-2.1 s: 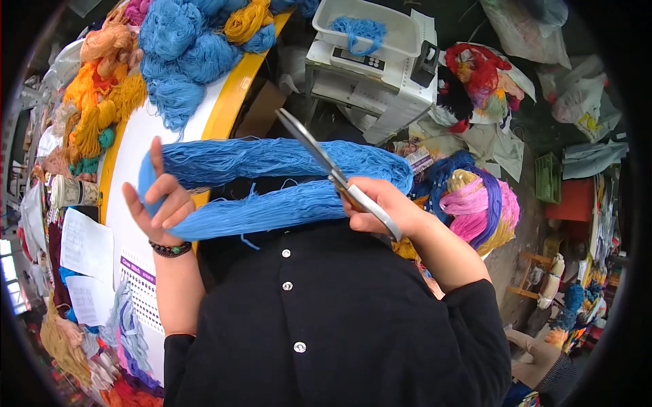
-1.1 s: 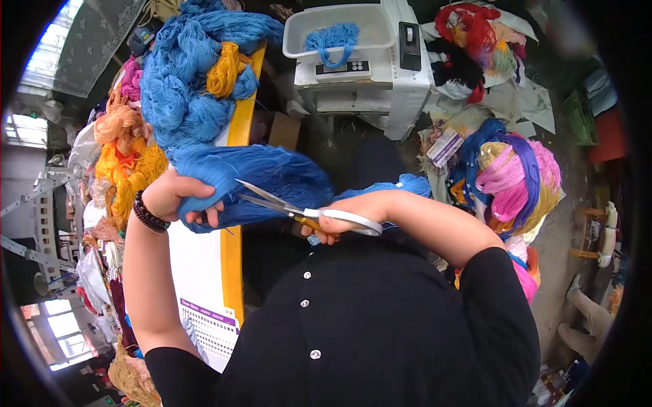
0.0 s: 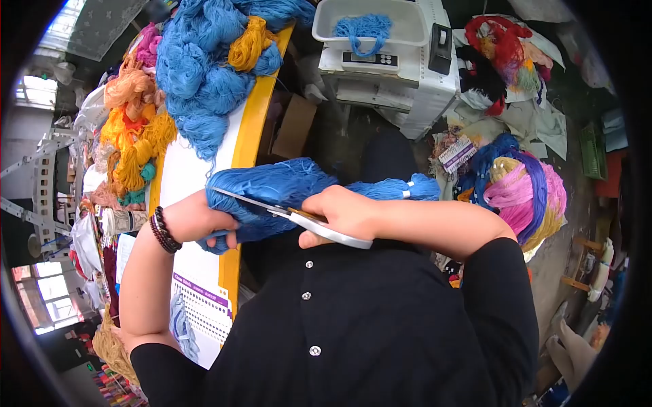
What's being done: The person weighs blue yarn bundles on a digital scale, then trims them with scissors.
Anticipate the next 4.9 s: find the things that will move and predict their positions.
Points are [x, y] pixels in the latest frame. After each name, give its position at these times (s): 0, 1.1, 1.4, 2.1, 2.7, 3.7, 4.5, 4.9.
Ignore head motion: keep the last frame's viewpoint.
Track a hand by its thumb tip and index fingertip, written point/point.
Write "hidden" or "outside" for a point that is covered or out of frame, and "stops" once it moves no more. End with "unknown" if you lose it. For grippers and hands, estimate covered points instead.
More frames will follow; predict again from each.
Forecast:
scissors with gold and silver handles: [285, 213] [277, 185] [239, 196] [199, 169] stops
large blue yarn hank: [260, 193] [215, 209] [190, 211] [169, 253] [183, 166] [373, 186] [383, 194] [399, 186]
left hand: [238, 228]/[250, 223] [186, 197]/[214, 193] [162, 196]/[189, 196] [158, 260]/[175, 244] [54, 131]/[56, 135] [287, 160]/[293, 169] [299, 189]/[298, 196] [334, 223]/[329, 228]
right hand: [292, 242]/[316, 232] [277, 196]/[309, 216] [236, 190]/[265, 225] [204, 181]/[213, 174] [301, 200]/[278, 222] [420, 168]/[404, 116] [505, 175]/[466, 142] [537, 172]/[507, 140]

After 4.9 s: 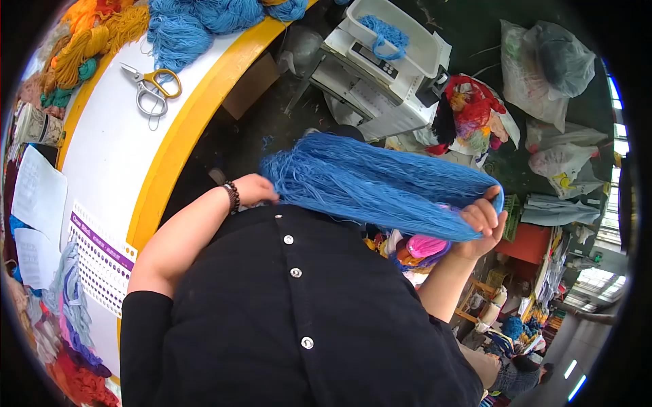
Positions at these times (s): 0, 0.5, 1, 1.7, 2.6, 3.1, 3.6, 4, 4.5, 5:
large blue yarn hank: [382, 183] [391, 186] [385, 178] [280, 135] [219, 98] [219, 148] [211, 148] [222, 146] [244, 195] [249, 146]
small blue yarn bundle: [385, 36] [385, 36] [385, 36] [385, 36] [401, 38] [299, 110] [266, 125] [267, 130] [318, 131] [420, 136]
left hand: [277, 198]/[269, 201] [286, 164]/[282, 155] [226, 163]/[224, 157] [291, 182]/[321, 152] [76, 170]/[127, 81] [226, 139]/[246, 102] [225, 137]/[238, 120] [248, 145]/[259, 125] [136, 119]/[152, 127] [121, 81]/[164, 60]
right hand: [506, 214]/[495, 185] [514, 221]/[506, 194] [523, 181]/[508, 144] [335, 85]/[305, 113] [398, 51]/[394, 56] [250, 146]/[246, 139] [264, 143]/[261, 147] [263, 153]/[260, 156] [359, 162]/[350, 151] [479, 131]/[469, 141]

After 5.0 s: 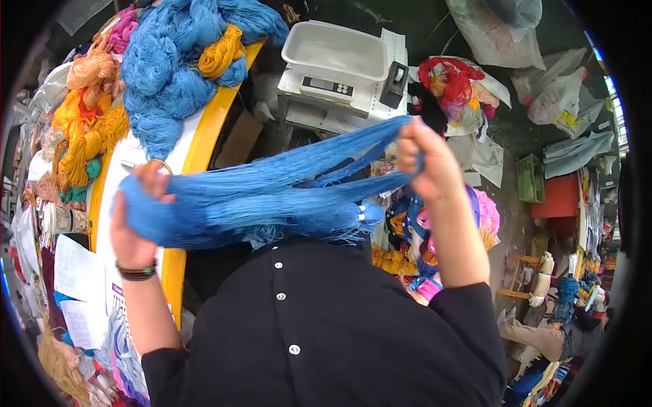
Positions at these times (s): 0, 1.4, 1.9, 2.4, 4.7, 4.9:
large blue yarn hank: [219, 212] [219, 204] [211, 210] [196, 245] [222, 216] [223, 211]
small blue yarn bundle: [357, 153] [253, 180] [261, 188] [362, 178] outside [343, 18]
left hand: [117, 193]/[140, 169] [221, 197]/[232, 184] [227, 202]/[236, 203] [104, 210]/[105, 228] [214, 196]/[219, 208] [215, 194]/[220, 205]
right hand: [413, 122]/[406, 137] [249, 195]/[241, 190] [256, 199]/[250, 198] [393, 180]/[386, 171] unknown

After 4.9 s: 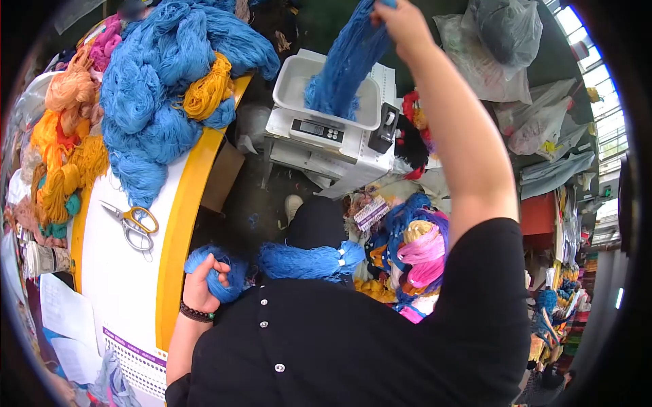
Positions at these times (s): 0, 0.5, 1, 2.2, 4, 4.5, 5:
large blue yarn hank: [218, 273] [231, 254] [223, 251] [226, 267] hidden [227, 269] [230, 261]
small blue yarn bundle: [346, 66] [323, 93] stops
left hand: [208, 255]/[214, 267] [213, 247]/[218, 259] [212, 246]/[222, 236] [251, 273]/[248, 248] unknown
right hand: outside/[382, 2] [326, 124]/[321, 108] [267, 202]/[271, 202] [246, 267]/[246, 271] unknown

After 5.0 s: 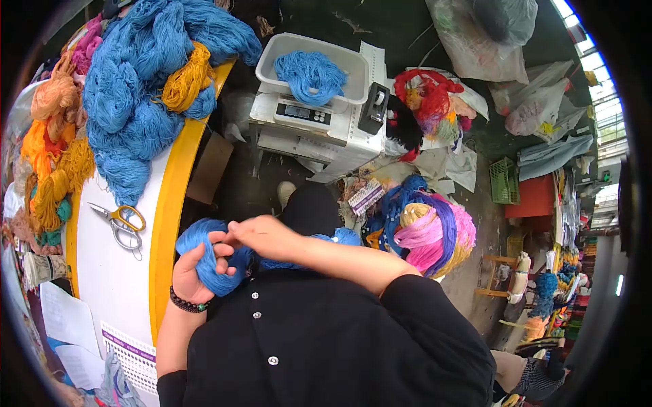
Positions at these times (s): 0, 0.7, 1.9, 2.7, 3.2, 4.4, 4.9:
large blue yarn hank: [214, 254] [231, 259] [213, 257] hidden hidden [228, 261] [227, 261]
left hand: [197, 244]/[219, 236] [233, 254]/[240, 247] [219, 249]/[224, 234] unknown
right hand: [234, 225]/[231, 238] [245, 224]/[239, 228] [241, 233]/[239, 238] unknown

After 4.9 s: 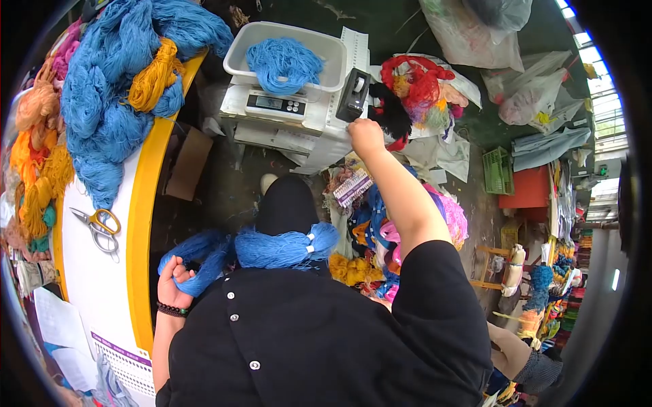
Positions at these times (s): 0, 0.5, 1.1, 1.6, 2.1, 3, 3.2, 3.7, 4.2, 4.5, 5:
large blue yarn hank: [200, 261] [198, 262] [197, 265] [197, 261] [193, 263] [182, 277] [173, 293] [133, 319] [130, 336] [129, 323] [131, 325]
small blue yarn bundle: [284, 63] [284, 63] [284, 63] [284, 63] [276, 63] [293, 2] [289, 16] [196, 243] [199, 298] [183, 273] [181, 286]
small white label sticker: hidden hidden [348, 126] [354, 89] hidden hidden hidden [105, 239] [132, 287] [169, 321] [169, 321]
left hand: [172, 257]/[177, 262] [171, 259]/[175, 264] [170, 259]/[175, 264] [170, 259]/[176, 262] [169, 259]/[174, 263] [155, 267]/[163, 265] [132, 285]/[150, 262] [131, 324]/[124, 267] [170, 350]/[175, 342] [161, 321]/[168, 325] [166, 328]/[170, 329]
right hand: [354, 132]/[354, 133] [353, 134]/[353, 129] [345, 124]/[347, 122] [318, 101]/[356, 88] [282, 94]/[305, 51] unknown

